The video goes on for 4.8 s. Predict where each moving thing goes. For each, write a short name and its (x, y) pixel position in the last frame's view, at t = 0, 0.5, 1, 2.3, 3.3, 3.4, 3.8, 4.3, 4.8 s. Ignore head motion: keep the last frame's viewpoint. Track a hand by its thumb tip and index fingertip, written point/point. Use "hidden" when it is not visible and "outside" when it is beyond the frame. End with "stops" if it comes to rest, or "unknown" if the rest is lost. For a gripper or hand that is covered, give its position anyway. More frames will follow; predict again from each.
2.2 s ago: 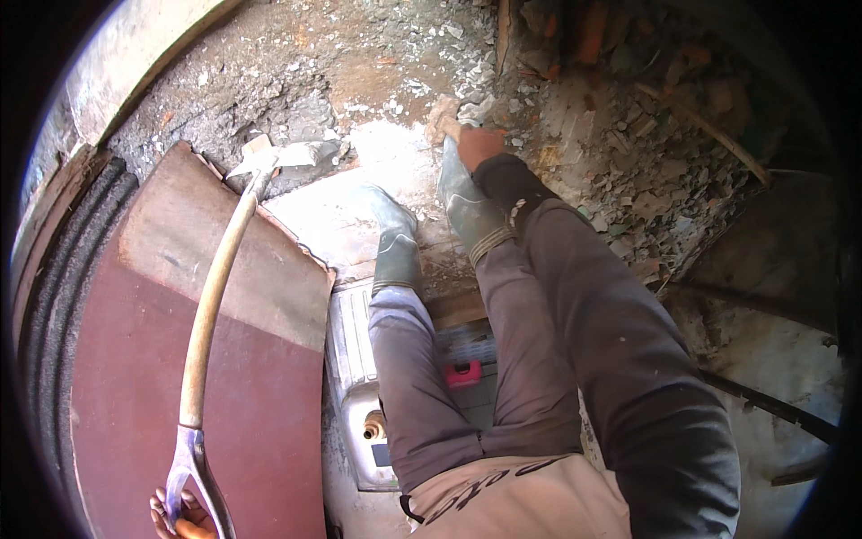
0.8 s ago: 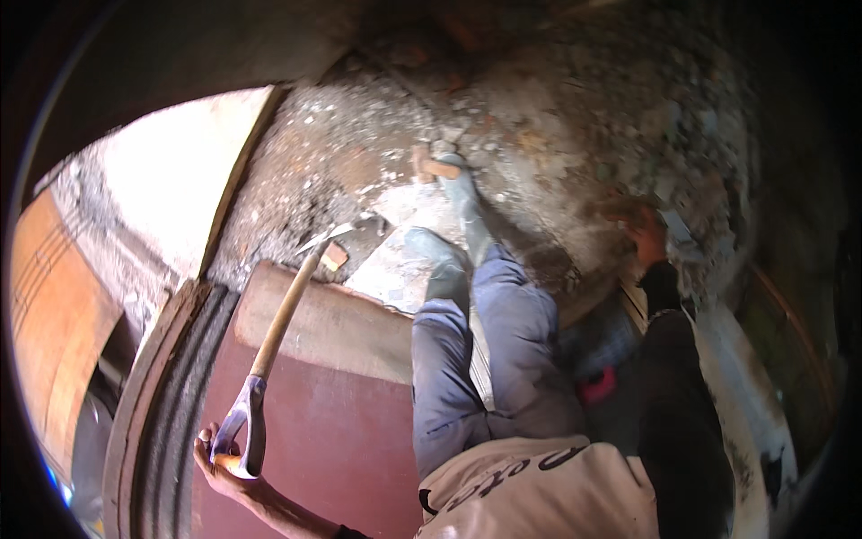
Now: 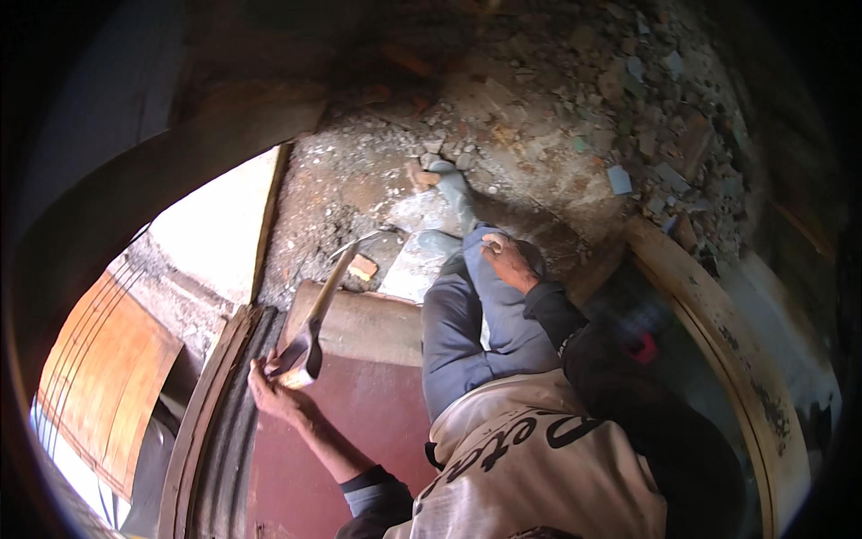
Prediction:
shovel with wooden shaft and purple D-grip: (323, 299) (310, 283) (314, 178) (377, 179) (371, 158) (372, 158) (375, 154) (371, 160) (371, 152)
short sledgehammer with wooden handle: (423, 177) (423, 177) (423, 177) (439, 156) (444, 96) (444, 80) (414, 61) (429, 55) (394, 48)
left hand: (255, 369)/(261, 358) (240, 335)/(258, 331) (240, 174)/(259, 172) (339, 209)/(346, 216) (352, 185)/(356, 193) (352, 184)/(356, 193) (359, 183)/(363, 190) (357, 192)/(363, 198) (358, 179)/(363, 188)
right hand: (482, 250)/(484, 242) (482, 237)/(485, 229) (479, 235)/(485, 230) (442, 195)/(444, 192) (442, 141)/(446, 140) (442, 129)/(447, 130) (412, 89)/(418, 79) (432, 93)/(439, 96) (405, 78)/(409, 83)

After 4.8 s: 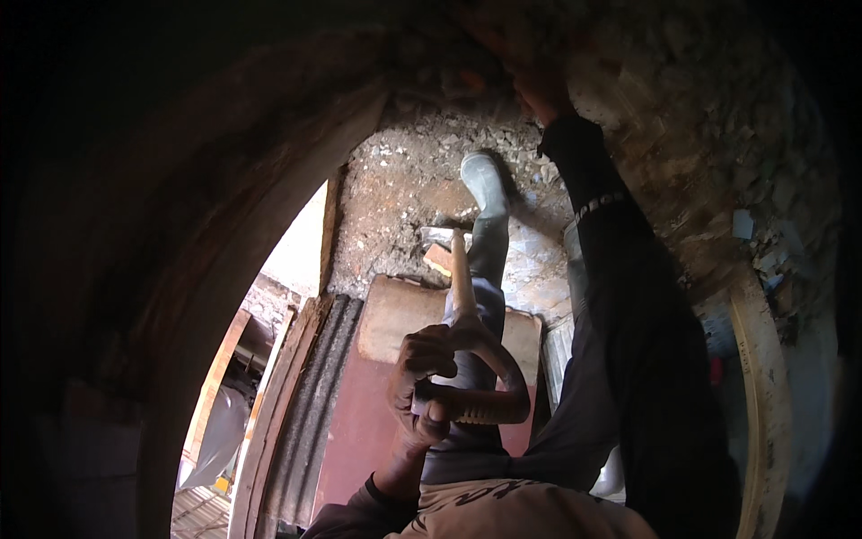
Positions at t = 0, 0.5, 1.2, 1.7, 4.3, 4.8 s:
shovel with wooden shaft and purple D-grip: (462, 303) (472, 267) (459, 203) (451, 174) (492, 208) (479, 207)
short sledgehammer with wooden handle: (492, 38) (590, 136) (586, 160) stops
long red brick: (499, 37) (499, 37) (473, 40) (468, 33) hidden hidden
dark masonry chunk: hidden hidden hidden (434, 36) (452, 47) (679, 124)
left hand: (442, 411)/(450, 368) (468, 365)/(470, 323) (483, 270)/(482, 238) (485, 228)/(492, 200) (532, 256)/(526, 233) (528, 252)/(520, 223)
right hand: (504, 66)/(510, 75) (592, 154)/(594, 170) (479, 23)/outside (485, 46)/outside (438, 52)/(424, 26) (700, 167)/(701, 143)

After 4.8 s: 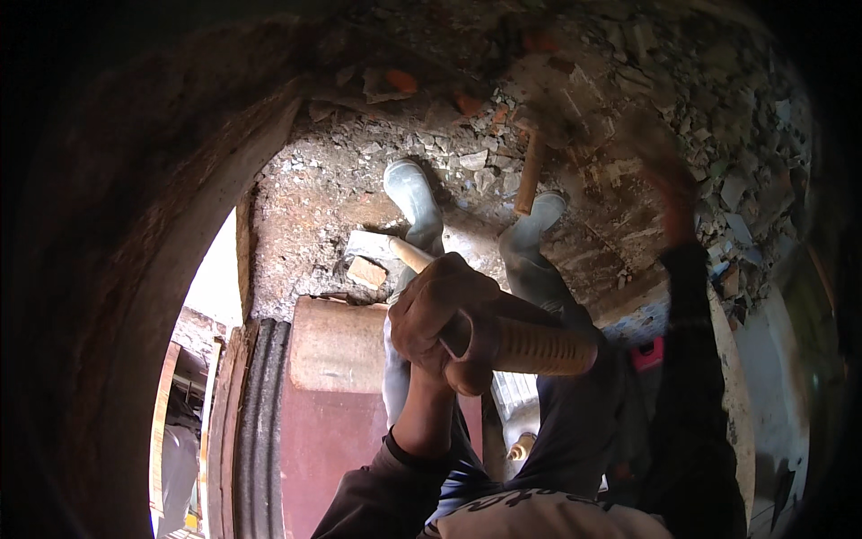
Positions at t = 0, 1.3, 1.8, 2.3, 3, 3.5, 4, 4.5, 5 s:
shovel with wooden shaft and purple D-grip: (424, 265) (428, 258) (442, 249) (430, 292) (437, 383) (446, 408) (439, 423) (438, 440) (449, 449)
orange brick fragment with mortar: (391, 85) (432, 98) (540, 77) (608, 102) stops
left hand: (495, 336)/(477, 280) (471, 397)/(478, 278) (487, 334)/(472, 273) (464, 317)/(468, 286) (420, 328)/(434, 325) (434, 348)/(439, 347) (426, 360)/(433, 361) (424, 375)/(432, 379) (449, 387)/(449, 383)
right hand: (662, 179)/(666, 154) (435, 105)/(423, 79) (518, 106)/(532, 77) (550, 187)/(537, 194) (457, 494)/(466, 453) outside/(505, 517) outside/(511, 525) outside outside

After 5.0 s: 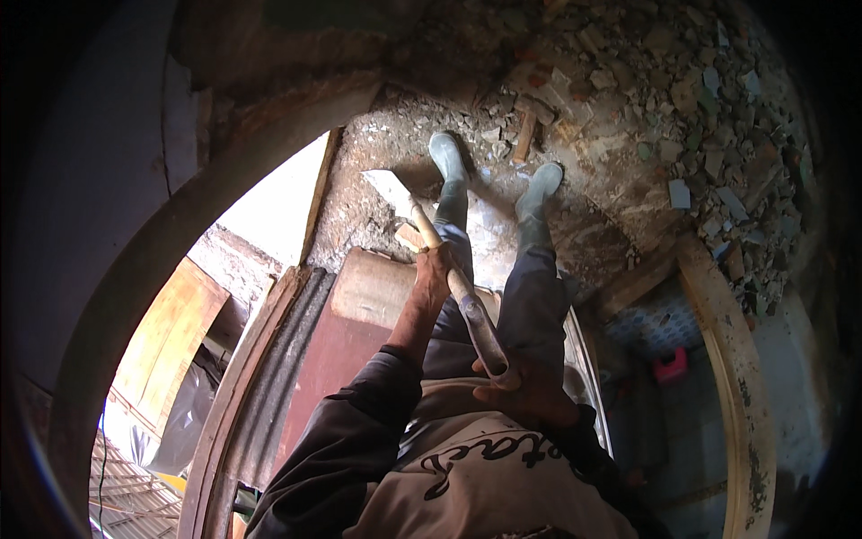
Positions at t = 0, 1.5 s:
shovel with wooden shaft and purple D-grip: (444, 261) (586, 191)
left hand: (454, 252)/(455, 252) (566, 135)/(574, 134)
right hand: (477, 397)/(482, 364) (648, 355)/(653, 326)

